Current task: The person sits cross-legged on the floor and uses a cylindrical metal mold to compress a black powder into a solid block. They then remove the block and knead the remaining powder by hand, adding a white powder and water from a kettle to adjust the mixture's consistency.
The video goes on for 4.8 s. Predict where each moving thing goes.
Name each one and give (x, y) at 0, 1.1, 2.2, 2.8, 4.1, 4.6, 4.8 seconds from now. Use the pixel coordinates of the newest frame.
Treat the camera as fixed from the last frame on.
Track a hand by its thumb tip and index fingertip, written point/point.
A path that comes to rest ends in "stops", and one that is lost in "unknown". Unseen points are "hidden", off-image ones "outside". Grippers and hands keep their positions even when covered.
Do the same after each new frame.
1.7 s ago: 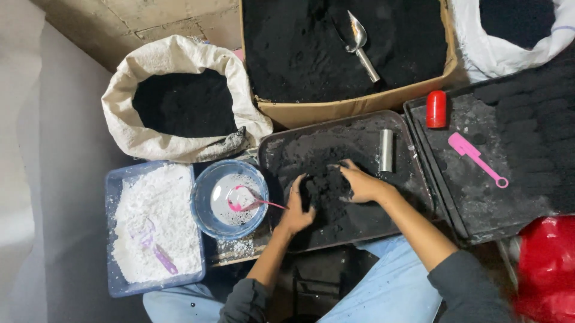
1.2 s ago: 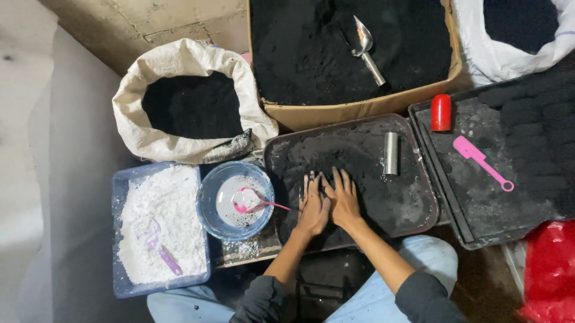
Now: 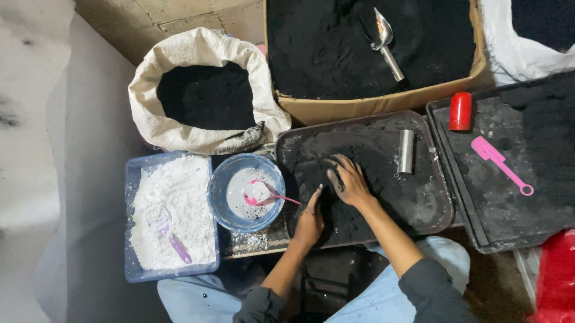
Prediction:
left hand: (319, 209)/(321, 186) (314, 176)/(312, 159) (315, 190)/(309, 172) (320, 190)/(312, 172) stops
right hand: (327, 170)/(325, 161) (328, 202)/(323, 172) (324, 201)/(324, 173) (331, 156)/(335, 158) (335, 178)/(339, 171) (318, 168)/(325, 150) (326, 187)/(328, 164)

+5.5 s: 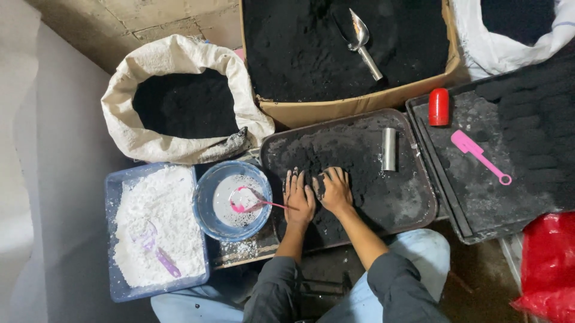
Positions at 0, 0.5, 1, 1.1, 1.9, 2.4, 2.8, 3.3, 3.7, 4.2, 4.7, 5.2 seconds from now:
left hand: (307, 187)/(302, 172) (307, 188)/(303, 173) (307, 186)/(302, 172) (307, 187)/(302, 173) (308, 187)/(303, 173) (308, 190)/(308, 174) (318, 197)/(313, 173) (325, 201)/(321, 178) (326, 202)/(322, 178) (324, 202)/(317, 178) (321, 202)/(316, 180) (311, 190)/(302, 171)
right hand: (319, 182)/(321, 179) (317, 173)/(323, 180) (317, 172)/(317, 170) (316, 173)/(316, 170) (333, 172)/(340, 153) (321, 195)/(314, 177) (322, 187)/(318, 179) (323, 189)/(320, 180) (322, 186)/(320, 177) (318, 188)/(320, 176) (318, 188)/(320, 178) (322, 163)/(330, 170)

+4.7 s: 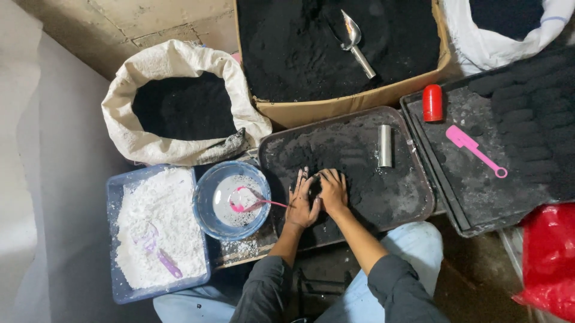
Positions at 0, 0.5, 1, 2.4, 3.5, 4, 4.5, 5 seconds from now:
left hand: (318, 199)/(312, 177) (307, 188)/(297, 169) (300, 187)/(288, 171) (306, 188)/(297, 169) (302, 185)/(300, 169) (306, 184)/(302, 170) (304, 185)/(303, 176) (305, 185)/(304, 169)
right hand: (315, 186)/(317, 176) (317, 160)/(325, 167) (291, 163)/(283, 144) (311, 177)/(309, 173) (309, 175)/(311, 167) (310, 170)/(315, 170) (308, 165)/(314, 169) (315, 192)/(316, 177)

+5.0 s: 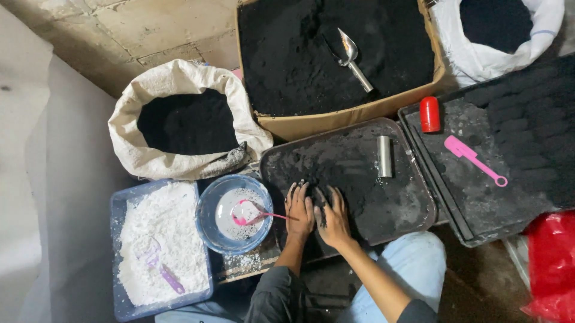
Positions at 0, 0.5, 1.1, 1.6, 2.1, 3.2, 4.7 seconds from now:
right hand: (318, 206)/(318, 191) (313, 195)/(309, 176) (305, 197)/(303, 187) (305, 184)/(311, 184) (314, 185)/(313, 175) (318, 177)/(320, 174) (312, 184)/(316, 180)

